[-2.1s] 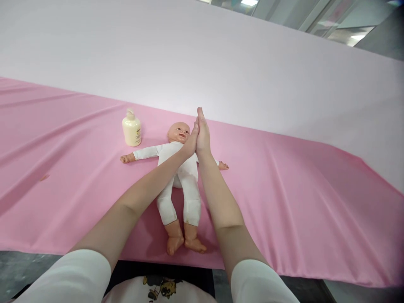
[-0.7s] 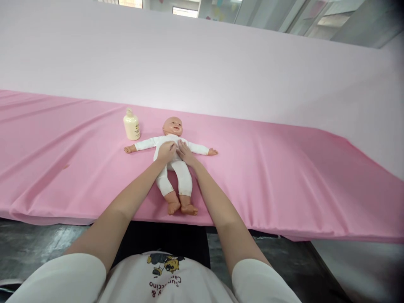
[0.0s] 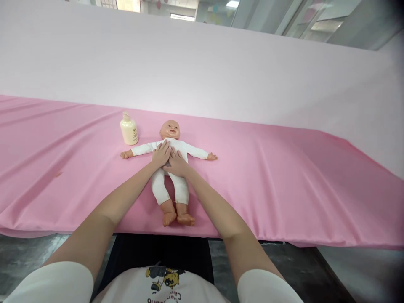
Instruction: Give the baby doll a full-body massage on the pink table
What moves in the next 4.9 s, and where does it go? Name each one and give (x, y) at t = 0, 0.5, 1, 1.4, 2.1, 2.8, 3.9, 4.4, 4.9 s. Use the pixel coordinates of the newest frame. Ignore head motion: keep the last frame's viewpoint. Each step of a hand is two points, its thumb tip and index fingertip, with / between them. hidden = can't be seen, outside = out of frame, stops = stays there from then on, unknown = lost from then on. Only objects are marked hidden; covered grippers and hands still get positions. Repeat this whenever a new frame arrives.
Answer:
right hand: (161, 167)/(167, 149) (169, 151)/(168, 145) (170, 155)/(181, 147) (165, 161)/(166, 150) (174, 153)/(178, 144) (168, 158)/(173, 147) (172, 152)/(181, 143) (167, 158)/(163, 150) (174, 152)/(176, 163)

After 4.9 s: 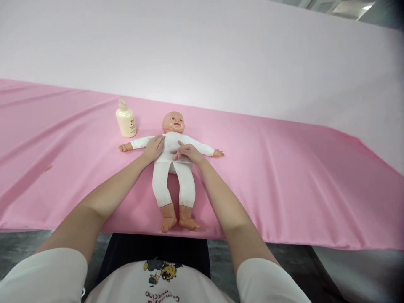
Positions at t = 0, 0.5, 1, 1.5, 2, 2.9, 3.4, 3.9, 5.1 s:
left hand: (163, 141)/(166, 137) (166, 145)/(167, 137) (170, 151)/(176, 142) (169, 145)/(169, 137) (167, 144)/(169, 137) (162, 143)/(161, 139) (161, 144)/(161, 139) (164, 145)/(162, 139) (157, 137)/(145, 132)
right hand: (175, 148)/(177, 159) (172, 150)/(169, 142) (173, 148)/(183, 139) (168, 160)/(172, 150) (177, 144)/(181, 135) (181, 146)/(191, 151) unknown

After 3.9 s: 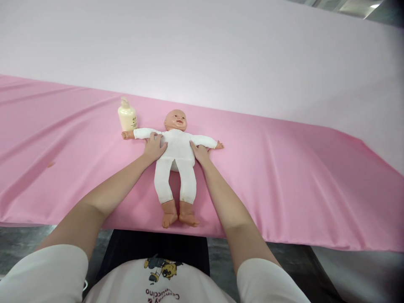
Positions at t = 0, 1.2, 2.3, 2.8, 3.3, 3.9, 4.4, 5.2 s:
left hand: (165, 144)/(163, 137) (158, 135)/(147, 130) (161, 138)/(155, 130) (162, 135)/(155, 121) (160, 136)/(152, 119) (160, 141)/(169, 132) (161, 134)/(150, 121) (161, 135)/(156, 120)
right hand: (191, 141)/(193, 149) (198, 139)/(213, 131) (198, 138)/(207, 134) (200, 140)/(213, 127) (200, 141)/(207, 129) (195, 144)/(188, 139) (197, 140)/(206, 133) (198, 141)/(200, 127)

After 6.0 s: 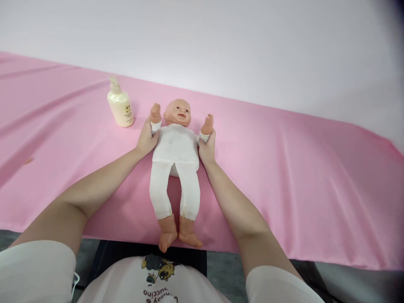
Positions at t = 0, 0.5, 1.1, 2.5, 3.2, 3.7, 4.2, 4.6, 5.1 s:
left hand: (160, 130)/(157, 113) (160, 127)/(148, 106) (156, 134)/(165, 122) (151, 122)/(138, 107) (159, 132)/(168, 123) (160, 133)/(169, 125) (159, 126)/(144, 107) (157, 127)/(150, 109) (157, 133)/(165, 121)
right hand: (199, 137)/(206, 124) (206, 134)/(226, 122) (198, 141)/(191, 131) (213, 133)/(232, 125) (198, 142)/(190, 132) (197, 141)/(188, 132) (207, 134)/(220, 122) (205, 134)/(214, 118) (200, 140)/(192, 129)

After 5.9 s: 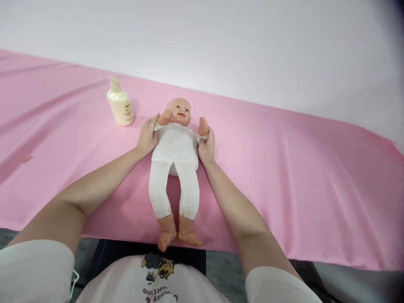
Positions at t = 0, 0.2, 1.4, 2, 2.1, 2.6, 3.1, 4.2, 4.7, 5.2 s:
left hand: (159, 129)/(159, 115) (157, 125)/(149, 109) (156, 133)/(167, 122) (159, 128)/(154, 112) (157, 126)/(148, 110) (159, 128)/(148, 110) (156, 132)/(164, 121) (155, 129)/(148, 114) (157, 129)/(157, 115) (156, 134)/(166, 124)
right hand: (201, 137)/(203, 126) (205, 135)/(211, 125) (199, 141)/(192, 131) (200, 139)/(203, 125) (202, 138)/(208, 125) (203, 135)/(212, 123) (200, 140)/(195, 129) (203, 135)/(211, 125) (202, 135)/(208, 124) (198, 140)/(192, 131)

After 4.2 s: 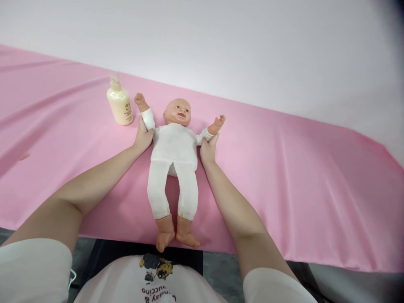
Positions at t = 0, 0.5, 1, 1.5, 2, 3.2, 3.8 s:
left hand: (155, 129)/(148, 114) (157, 129)/(157, 115) (156, 133)/(166, 124) (155, 132)/(163, 121) (157, 128)/(148, 114) (156, 133)/(166, 125) (157, 127)/(153, 114)
right hand: (203, 136)/(211, 126) (202, 136)/(207, 125) (198, 141)/(192, 131) (198, 140)/(198, 128) unknown

